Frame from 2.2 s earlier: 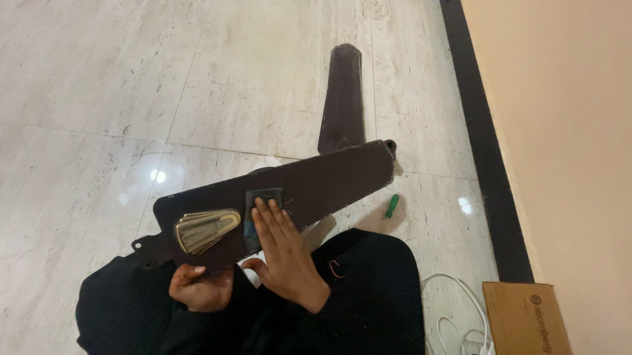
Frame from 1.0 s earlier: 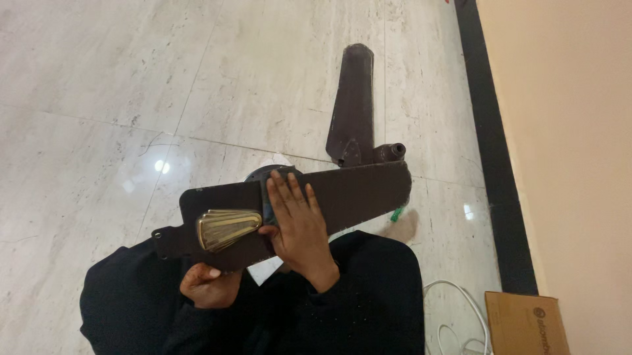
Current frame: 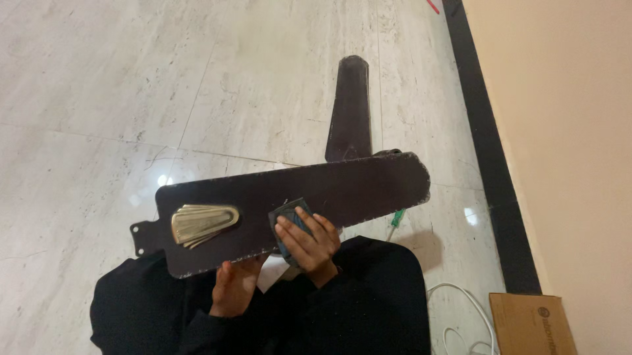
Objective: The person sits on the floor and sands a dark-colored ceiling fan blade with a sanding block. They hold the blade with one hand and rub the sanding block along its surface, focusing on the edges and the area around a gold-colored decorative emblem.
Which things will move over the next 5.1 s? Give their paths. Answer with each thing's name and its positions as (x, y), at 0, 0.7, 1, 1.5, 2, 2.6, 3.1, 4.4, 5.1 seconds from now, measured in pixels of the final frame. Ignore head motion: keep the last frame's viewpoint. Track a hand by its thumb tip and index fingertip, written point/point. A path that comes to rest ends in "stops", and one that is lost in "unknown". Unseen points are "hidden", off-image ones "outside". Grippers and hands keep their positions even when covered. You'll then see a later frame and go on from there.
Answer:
dark fan blade with gold emblem: (286, 210) (237, 207) (241, 207) (251, 215) (265, 223) (266, 223) (269, 226) (252, 216) (254, 214)
dark gray sanding block: (292, 227) (312, 206) (278, 216) (300, 203) (254, 220) (297, 196) (256, 196) (326, 198) (242, 241)
left hand: (217, 255)/(244, 225) (155, 253)/(186, 215) (167, 251)/(202, 217) (180, 251)/(215, 219) (214, 256)/(257, 234) (220, 248)/(275, 240) (218, 257)/(264, 238) (190, 242)/(227, 219) (194, 240)/(229, 225)
right hand: (281, 233)/(277, 225) (291, 219)/(308, 194) (265, 234)/(266, 209) (281, 215)/(292, 184) (246, 270)/(242, 210) (280, 233)/(290, 177) (236, 240)/(238, 179) (312, 208)/(317, 179) (237, 270)/(223, 248)

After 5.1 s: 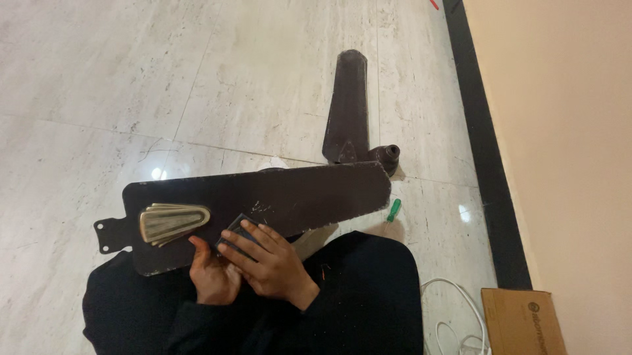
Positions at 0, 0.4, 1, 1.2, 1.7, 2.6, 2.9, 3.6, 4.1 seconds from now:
dark fan blade with gold emblem: (252, 211) (245, 211) (208, 215) (205, 214) (217, 217) (228, 222) (225, 223) (252, 224) (261, 228)
dark gray sanding block: (240, 238) (297, 222) (303, 211) (317, 202) (266, 229) (271, 216) (315, 204) (291, 201) (261, 198)
left hand: (191, 237)/(227, 222) (166, 240)/(196, 216) (218, 242)/(223, 244) (214, 244)/(218, 249) (211, 233)/(248, 223) (253, 262)/(255, 241) (248, 267)/(255, 245) (255, 253)/(272, 250) (267, 256)/(284, 251)
right hand: (235, 266)/(221, 245) (288, 231)/(285, 225) (297, 219)/(290, 212) (319, 209)/(308, 201) (263, 270)/(251, 227) (263, 234)/(267, 197) (302, 210)/(319, 181) (280, 207)/(290, 175) (249, 213)/(248, 182)

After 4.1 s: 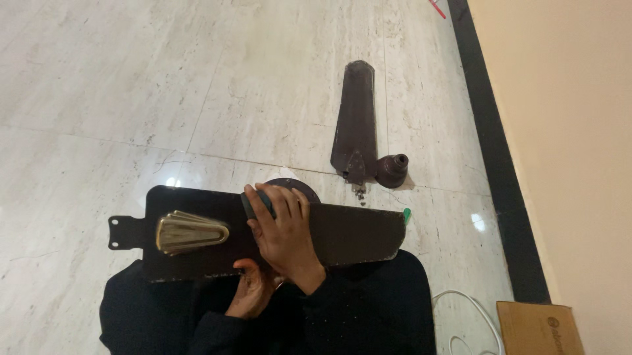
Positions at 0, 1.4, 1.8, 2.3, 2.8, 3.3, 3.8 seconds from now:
dark fan blade with gold emblem: (265, 235) (203, 249) (223, 237) (210, 238) (220, 234) (215, 227) (223, 221)
dark gray sanding block: (261, 205) (333, 212) (360, 195) (378, 195) (344, 213) (341, 213) hidden
left hand: (271, 262)/(288, 257) (240, 277)/(209, 283) (250, 269)/(254, 260) (244, 265)/(211, 265) (252, 262)/(247, 243) (216, 254)/(235, 236) (217, 238)/(249, 233)
right hand: (249, 220)/(248, 189) (316, 225)/(324, 195) (337, 202)/(355, 173) (378, 192)/(379, 192) (348, 204)/(332, 204) (338, 212)/(336, 215) (413, 216)/(446, 206)

